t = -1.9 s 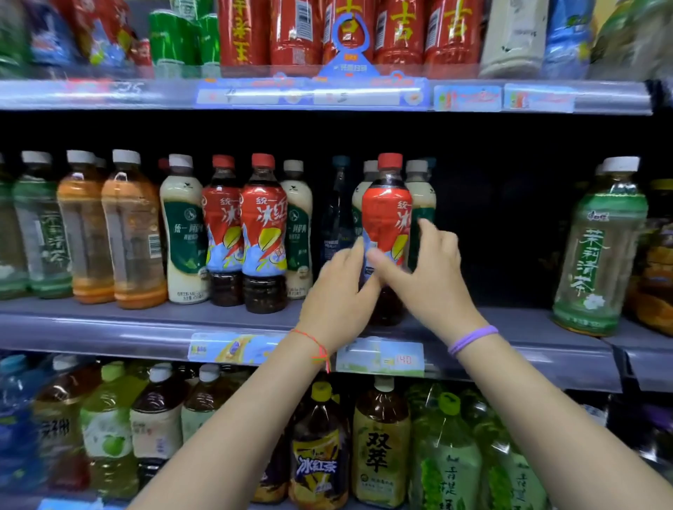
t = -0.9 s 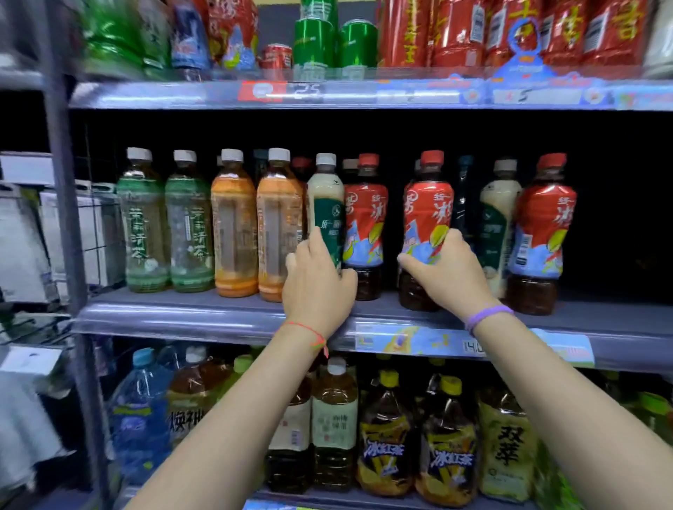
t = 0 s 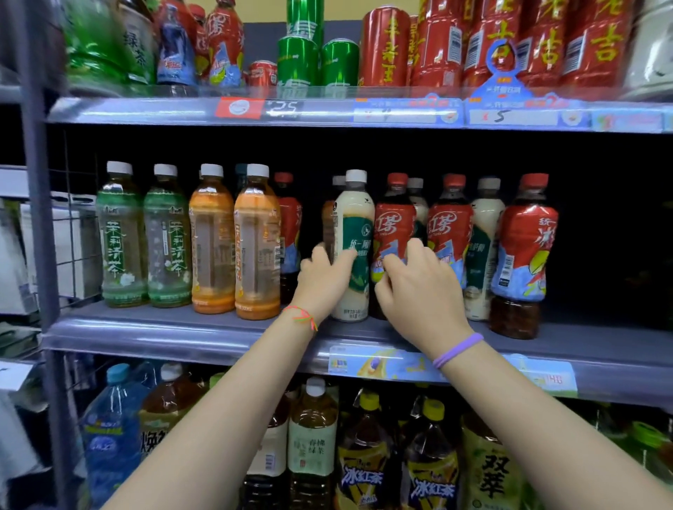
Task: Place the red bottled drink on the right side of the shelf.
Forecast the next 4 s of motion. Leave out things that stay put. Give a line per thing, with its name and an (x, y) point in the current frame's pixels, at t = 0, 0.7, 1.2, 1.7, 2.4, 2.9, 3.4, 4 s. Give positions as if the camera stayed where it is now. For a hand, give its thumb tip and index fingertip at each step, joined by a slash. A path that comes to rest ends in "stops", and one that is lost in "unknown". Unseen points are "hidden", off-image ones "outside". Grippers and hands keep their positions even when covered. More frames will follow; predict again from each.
white bottle with dark green label: (353, 245) (373, 241) (361, 248) stops
green jasmine tea bottle: (122, 236) (122, 236) (122, 236) (130, 232) (111, 211) (490, 237) (630, 259) (603, 256)
green jasmine tea bottle: (167, 237) (167, 237) (167, 237) (169, 236) (176, 232) (541, 256) outside outside
orange tea bottle: (212, 240) (212, 240) (234, 238) (246, 239) stops
orange tea bottle: (257, 242) (257, 242) (281, 240) (292, 241) stops
left hand: (355, 244)/(333, 245) (316, 248)/(324, 242) (225, 276)/(213, 245) (144, 249)/(102, 224) (136, 229)/(116, 208) (538, 245)/(496, 230) (664, 249)/(610, 247) (613, 285)/(569, 276)
right hand: (391, 276)/(401, 283) (360, 279)/(354, 267) (264, 284)/(266, 263) (156, 259)/(193, 243) (139, 224)/(171, 217) (540, 235)/(550, 238) outside (670, 304)/outside

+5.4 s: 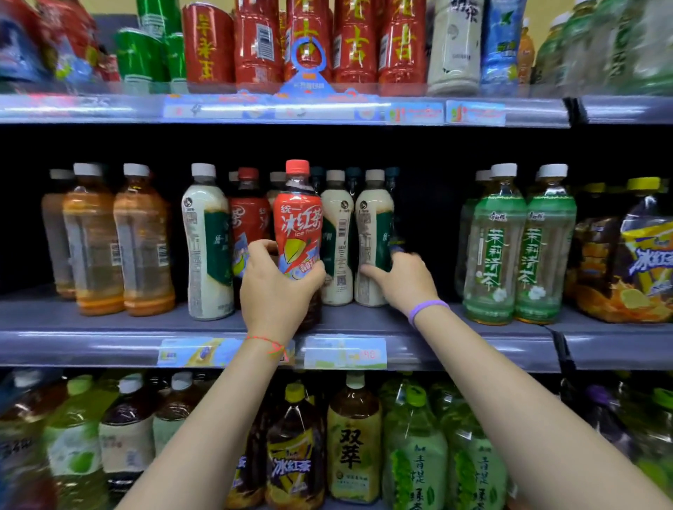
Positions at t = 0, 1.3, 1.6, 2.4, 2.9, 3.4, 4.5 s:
red iced tea bottle: (298, 242) (389, 242) (362, 242) (338, 243) (324, 244) stops
red iced tea bottle: hidden (306, 240) (295, 240) (289, 239) (283, 243) stops
orange tea bottle: (95, 240) (95, 240) (95, 240) (95, 240) (95, 240) (111, 241) (384, 212)
orange tea bottle: (143, 240) (143, 240) (143, 240) (143, 240) (143, 240) (149, 242) (445, 214)
left hand: (318, 262)/(281, 251) (328, 270)/(294, 243) (316, 268)/(277, 242) (352, 281)/(311, 222) (247, 261)/(221, 226) (123, 255)/(90, 234) (405, 229)/(379, 211)
right hand: (361, 265)/(383, 271) (370, 256)/(406, 228) (334, 258)/(366, 258) (377, 223)/(370, 244) (295, 214)/(306, 196) (116, 251)/(174, 236) (418, 212)/(448, 198)

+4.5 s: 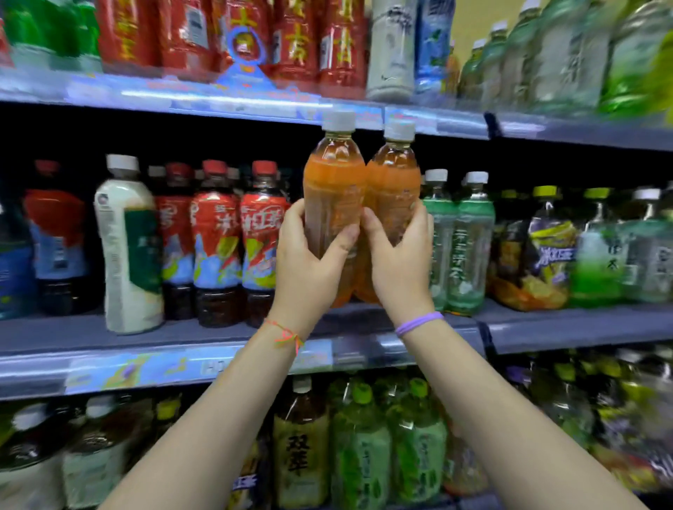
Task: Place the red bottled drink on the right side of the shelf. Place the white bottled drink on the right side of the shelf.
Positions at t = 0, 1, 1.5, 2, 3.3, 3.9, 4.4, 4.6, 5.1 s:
white bottle with dark green label: (128, 245) (128, 245) (128, 245) (128, 245) (128, 245) (128, 245) (128, 245) (118, 231) (89, 223)
orange tea bottle: (333, 210) (329, 243) (324, 239) (323, 243) hidden hidden hidden (389, 241) (389, 241)
orange tea bottle: (390, 212) (352, 277) (368, 297) (363, 242) hidden hidden hidden (322, 234) (322, 234)
clear blue drink bottle: (10, 252) (10, 252) (10, 252) (10, 252) (10, 252) outside outside stops
left hand: (354, 226)/(328, 208) (356, 264)/(311, 230) (341, 273)/(317, 226) (338, 281)/(316, 234) outside outside outside outside outside
right hand: (366, 210)/(393, 198) (362, 282)/(358, 255) (353, 282)/(363, 271) (348, 263)/(379, 244) (9, 265)/outside outside outside (69, 230)/(111, 195) (70, 269)/(92, 283)

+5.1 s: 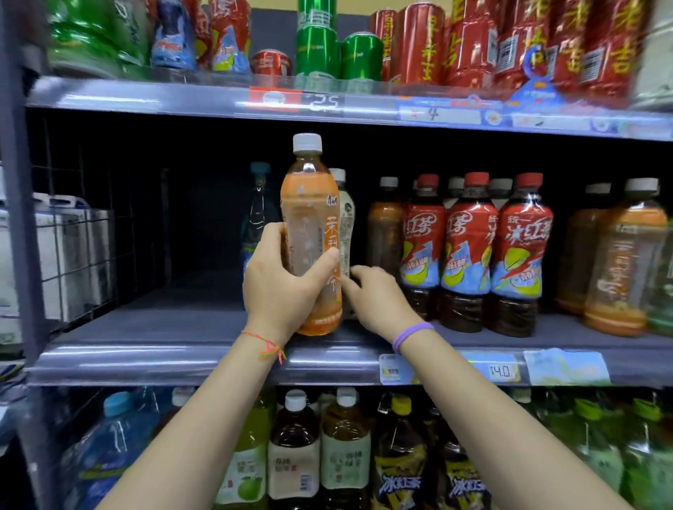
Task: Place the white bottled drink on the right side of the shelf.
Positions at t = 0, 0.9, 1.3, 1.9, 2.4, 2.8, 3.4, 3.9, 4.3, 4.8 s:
white bottle with dark green label: (342, 233) (291, 240) stops
orange tea bottle: (311, 234) (324, 245) (315, 244) (316, 243) (510, 212) (646, 244) (567, 254) (561, 246) stops
orange tea bottle: (386, 233) (387, 238) (378, 238) (368, 250) (576, 209) outside outside (629, 249) (591, 257) (607, 260)
left hand: (336, 249)/(309, 237) (345, 253)/(314, 245) (336, 250)/(307, 245) (339, 253)/(308, 239) (546, 247)/(482, 219) outside/(623, 248) (582, 266)/(540, 263) (537, 286)/(521, 267) (541, 293)/(546, 280) (548, 273)/(541, 242)
right hand: (339, 274)/(346, 287) (374, 277)/(369, 251) (358, 274)/(354, 250) (346, 258)/(370, 247) (558, 232)/(586, 202) outside outside (620, 250)/outside (577, 258)/(632, 207) (600, 262)/(590, 237)

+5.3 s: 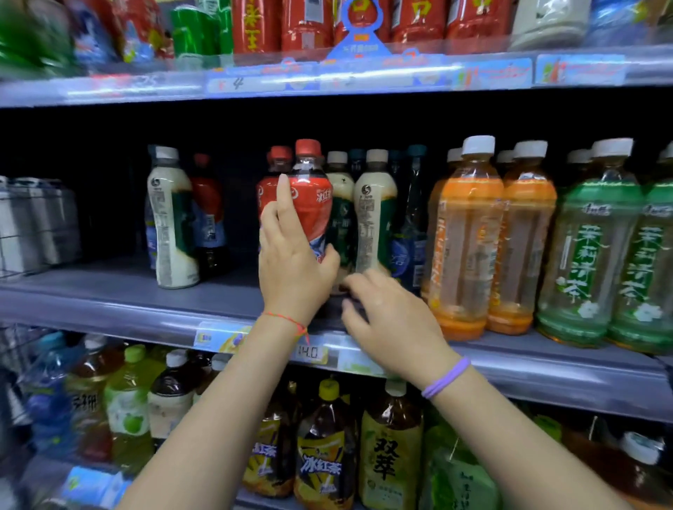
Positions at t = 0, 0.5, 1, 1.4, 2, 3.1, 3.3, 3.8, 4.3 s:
red iced tea bottle: (308, 223) (238, 222) (227, 225) (208, 223) (256, 226) (208, 221) (208, 221) (208, 221) (224, 225)
red iced tea bottle: (272, 210) (258, 227) (211, 222) (55, 200) stops
white bottle with dark green label: (171, 219) (171, 219) (182, 220) (160, 220) (153, 210) (183, 212) (246, 202) (355, 236) (369, 237)
left hand: (326, 249)/(278, 183) (246, 248)/(200, 191) (182, 245)/(166, 222) (163, 247)/(152, 232) (139, 233)/(150, 212) (167, 239)/(165, 216) (239, 233)/(235, 208) (353, 261)/(346, 241) (146, 223)/(131, 209)
right hand: (344, 301)/(347, 295) (259, 266)/(290, 263) (238, 251)/(257, 246) (171, 245)/(214, 245) (218, 245)/(245, 237) (256, 213)/(228, 236) (266, 165)/(246, 194) (344, 220)/(373, 194) (187, 252)/(221, 233)

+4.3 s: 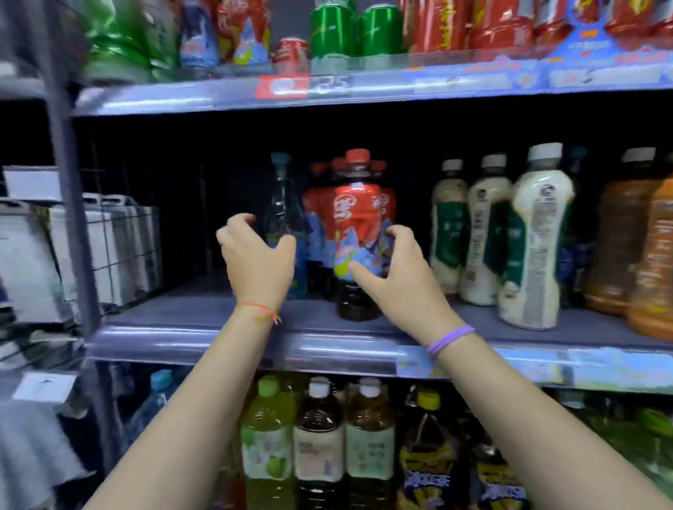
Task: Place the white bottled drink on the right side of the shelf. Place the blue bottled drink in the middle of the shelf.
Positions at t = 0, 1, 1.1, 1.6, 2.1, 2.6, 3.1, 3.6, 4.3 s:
red iced tea bottle: (357, 233) (330, 229) (330, 229) (330, 229) (334, 227) (259, 230) (178, 228) stops
red iced tea bottle: (226, 215) (226, 215) (226, 215) (226, 215) (265, 229) (188, 231) (141, 235) (155, 236) (155, 236)
red iced tea bottle: (385, 219) (385, 219) (385, 219) (385, 219) (385, 219) (385, 219) (385, 219) (385, 219) (291, 225)
red iced tea bottle: (317, 221) (317, 221) (317, 221) (317, 221) (317, 221) (317, 221) (304, 225) (227, 224) (206, 224)
clear blue drink bottle: (284, 226) (248, 232) (262, 231) (419, 231) (437, 230) stops
left hand: (287, 236)/(260, 221) (249, 245)/(232, 218) (257, 244)/(251, 224) (321, 270)/(328, 259) (279, 246)/(249, 223) (203, 257)/(156, 218) (200, 261)/(197, 222) (247, 259)/(240, 208) (238, 254)/(233, 202)
right hand: (351, 265)/(377, 242) (268, 277)/(271, 257) (255, 282)/(271, 256) (381, 268)/(431, 243) (325, 255)/(338, 252) (231, 253)/(258, 254) (295, 238)/(326, 230) (286, 235)/(283, 230) (290, 237)/(303, 233)

